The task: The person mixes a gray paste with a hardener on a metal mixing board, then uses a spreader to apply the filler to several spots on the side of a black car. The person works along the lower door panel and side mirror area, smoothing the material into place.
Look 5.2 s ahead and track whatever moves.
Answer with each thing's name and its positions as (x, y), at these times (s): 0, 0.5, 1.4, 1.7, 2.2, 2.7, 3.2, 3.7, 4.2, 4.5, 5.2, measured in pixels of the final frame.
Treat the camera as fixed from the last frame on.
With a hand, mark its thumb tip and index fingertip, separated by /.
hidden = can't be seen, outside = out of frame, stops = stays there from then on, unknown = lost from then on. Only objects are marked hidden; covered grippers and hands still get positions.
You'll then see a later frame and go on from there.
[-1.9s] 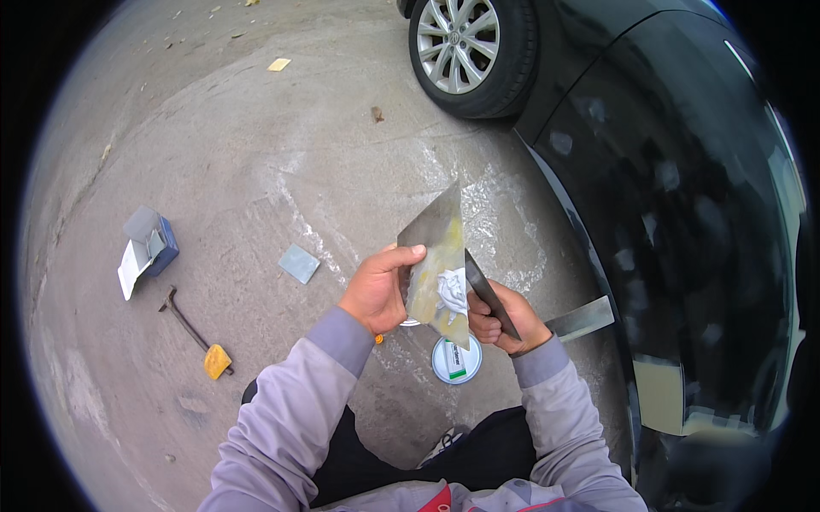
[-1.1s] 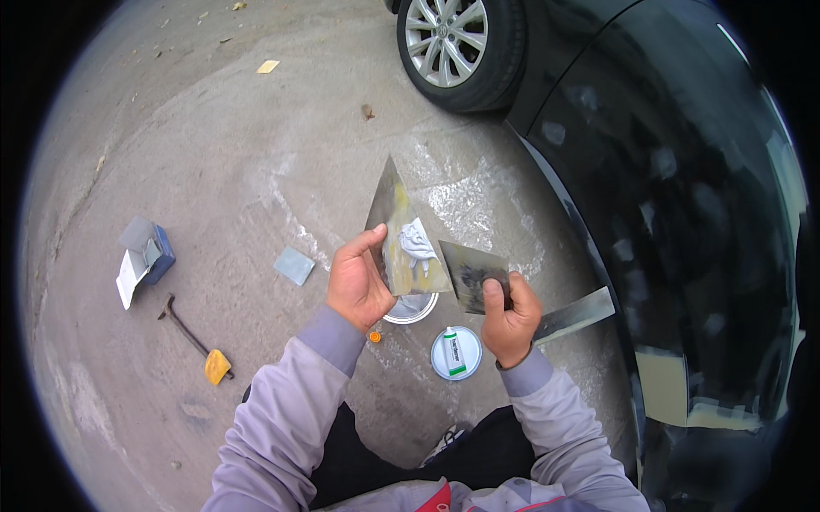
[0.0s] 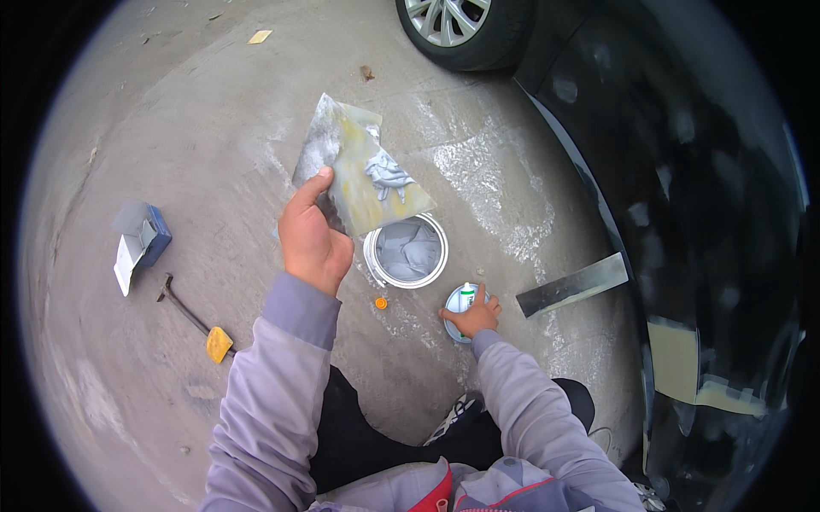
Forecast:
large metal mixing board: (356, 170) (326, 159) (381, 184) (389, 188) (406, 192) (405, 193) (407, 190) (412, 194) (339, 167) (306, 166) (281, 176)
small metal spreader: (365, 124) (327, 112) (352, 137) (367, 136) (398, 128) (401, 125) (402, 126) (413, 128) (334, 101) (304, 112) (336, 100)
white and green hardener tube: (466, 298) (385, 236) (449, 247) (461, 247) (477, 251) (468, 250) (469, 252) (474, 274) (446, 272) (418, 245) (339, 217)
round pale blue can lid: (464, 315) (395, 245) (417, 257) stops
left hand: (324, 167)/(335, 158) (296, 161)/(305, 152) (363, 181)/(356, 173) (376, 186)/(369, 178) (394, 192)/(387, 178) (395, 193)/(389, 178) (395, 194)/(389, 183) (398, 201)/(384, 176) (320, 170)/(314, 158) (284, 168)/(282, 158) (262, 180)/(262, 169)
right hand: (441, 315)/(487, 286) (377, 266)/(414, 209) (452, 247)/(470, 269) (454, 244)/(477, 265) (459, 246)/(482, 267) (457, 245)/(478, 265) (456, 244)/(476, 265) (454, 242)/(451, 268) (426, 248)/(429, 263) (406, 262)/(436, 227) (328, 217)/(340, 183)

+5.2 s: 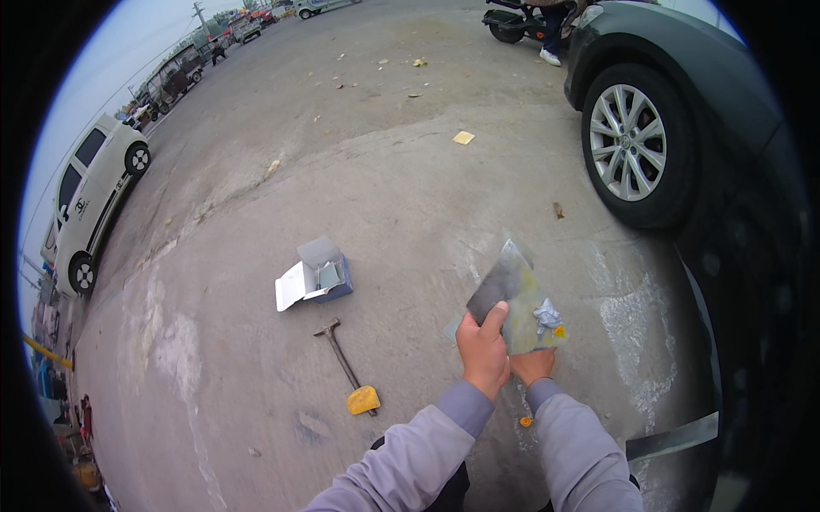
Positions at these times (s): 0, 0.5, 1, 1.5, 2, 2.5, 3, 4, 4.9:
large metal mixing board: (515, 305) (571, 310) (615, 352) (592, 318) (568, 298) (562, 300) (583, 303) (589, 311) (585, 297)
small metal spreader: (568, 257) (586, 257) (656, 352) (639, 361) (620, 339) (671, 315) (640, 339) (630, 333) (604, 337)
white and green hardener tube: (540, 346) (501, 312) stops
left hand: (501, 303)/(498, 290) (552, 306)/(557, 296) (601, 338)/(612, 335) (579, 322)/(584, 304) (553, 318)/(557, 292) (546, 310)/(548, 278) (565, 325)/(565, 289) (573, 337)/(576, 314) (563, 315)/(565, 283)
right hand: (512, 337)/(530, 311) (586, 304)/(569, 294) (655, 356)/(656, 342) (634, 372)/(637, 358) (615, 361)/(626, 335) (665, 337)/(663, 318) (636, 358)/(647, 329) (623, 357)/(637, 327) (612, 364)/(616, 336)

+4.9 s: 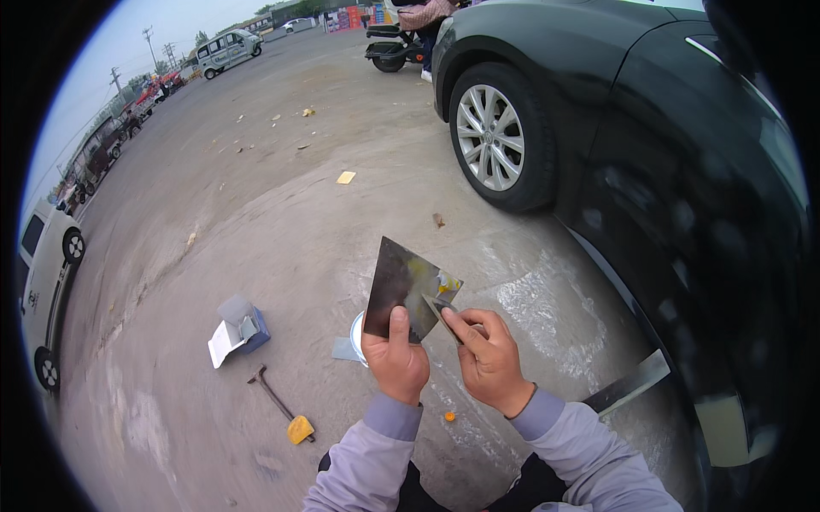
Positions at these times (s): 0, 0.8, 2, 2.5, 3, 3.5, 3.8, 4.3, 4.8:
large metal mixing board: (407, 287) (409, 292) (398, 286) (409, 288) (428, 297) (411, 293) (410, 286) (404, 290) (414, 293)
small metal spreader: (443, 316) (474, 300) (481, 303) (441, 321) (467, 297) (482, 309) (473, 310) (452, 313) (443, 323)
left hand: (389, 306)/(384, 280) (393, 316)/(390, 293) (381, 304)/(374, 276) (401, 314)/(395, 287) (418, 323)/(416, 304) (384, 296)/(384, 273) (398, 306)/(394, 276) (396, 317)/(391, 290) (400, 317)/(401, 298)
right hand: (467, 338)/(450, 312) (483, 328)/(475, 294) (489, 323)/(476, 293) (471, 340)/(447, 314) (484, 336)/(470, 305) (484, 329)/(471, 304) (480, 330)/(466, 298) (477, 340)/(459, 306) (468, 344)/(446, 316)

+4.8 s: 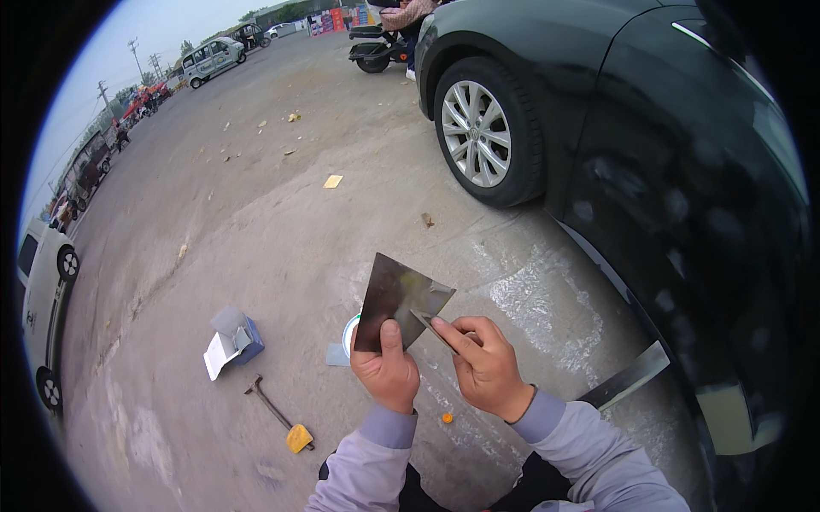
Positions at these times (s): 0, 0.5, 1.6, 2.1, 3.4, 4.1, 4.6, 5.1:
large metal mixing board: (400, 300) (376, 294) (402, 298) (418, 305) (402, 309) (388, 300) (379, 308) (397, 313)
small metal spreader: (432, 328) (488, 299) (477, 313) (504, 287) (434, 327) (461, 315) (429, 324) (429, 332)
left hand: (387, 324)/(386, 305) (361, 313)/(355, 287) (393, 329)/(390, 313) (386, 310)/(387, 285) (394, 334)/(391, 313) (374, 323)/(363, 293) (367, 331)/(356, 302) (382, 337)/(379, 311)
right hand: (459, 348)/(434, 321) (492, 320)/(488, 290) (481, 333)/(465, 305) (516, 308)/(503, 282) (455, 350)/(441, 321) (472, 336)/(459, 301) (466, 349)/(446, 318) (458, 358)/(435, 330)

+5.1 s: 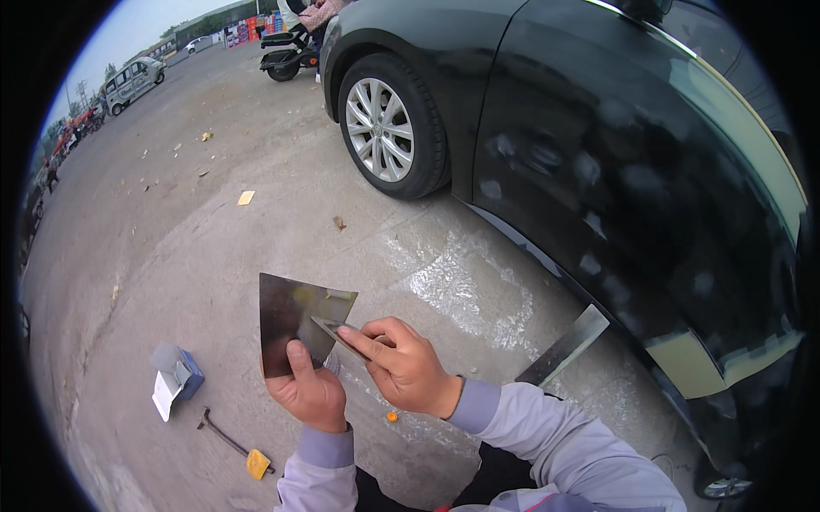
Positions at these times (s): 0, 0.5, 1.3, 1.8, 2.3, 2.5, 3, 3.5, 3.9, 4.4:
large metal mixing board: (301, 321) (282, 312) (301, 313) (297, 316) (305, 318) (281, 312) (289, 309) (288, 313) (295, 316) (316, 314)
small metal spreader: (336, 335) (377, 324) (351, 311) (360, 314) (342, 328) (393, 288) (370, 308) (331, 345) (366, 309) (392, 290)
left hand: (292, 347)/(284, 321) (257, 325)/(254, 301) (285, 339)/(278, 313) (288, 344)/(269, 317) (297, 346)/(285, 320) (264, 335)/(253, 307) (277, 330)/(262, 301) (278, 340)/(264, 311) (283, 344)/(266, 316) (288, 321)/(289, 297)
right hand: (373, 356)/(340, 332) (389, 325)/(370, 304) (376, 344)/(355, 315) (376, 342)/(357, 314) (370, 346)/(349, 325) (397, 312)/(389, 287) (384, 327)/(366, 298) (368, 358)/(336, 339) (387, 343)/(360, 313) (406, 301)/(386, 291)

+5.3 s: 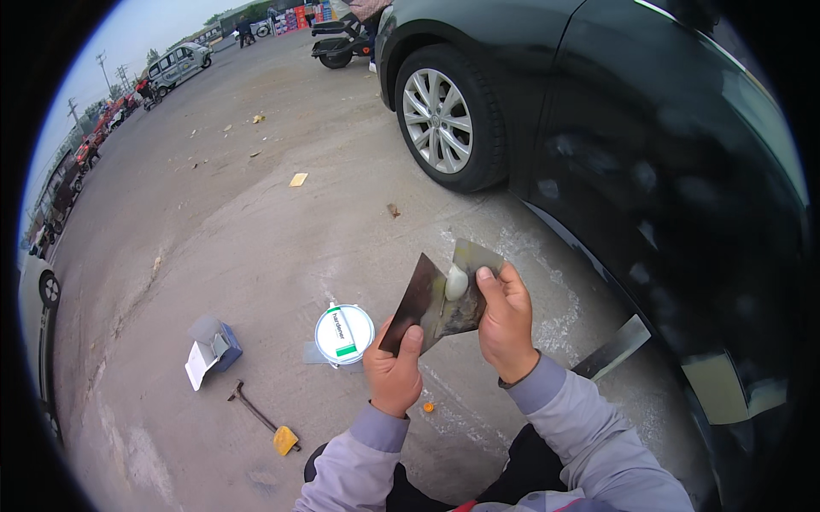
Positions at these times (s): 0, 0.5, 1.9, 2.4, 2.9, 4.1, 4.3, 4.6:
large metal mixing board: (416, 307) (340, 286) (350, 288) (378, 288) (365, 287) (372, 288) (351, 288) (359, 290)
small metal spreader: (469, 287) (453, 295) (477, 272) (427, 300) (444, 291) (425, 299) (415, 302) (414, 308)
left hand: (416, 328)/(414, 306) (319, 299)/(324, 272) (325, 306)/(323, 278) (360, 315)/(349, 279) (361, 316)/(344, 282) (360, 313)/(348, 279) (347, 314)/(335, 284) (350, 320)/(334, 290)
right hand: (484, 268)/(472, 259) (460, 301)/(449, 280) (482, 297)/(476, 270) (445, 328)/(431, 302) (451, 320)/(449, 291) (441, 328)/(425, 302) (444, 332)/(430, 304) (439, 337)/(423, 310)

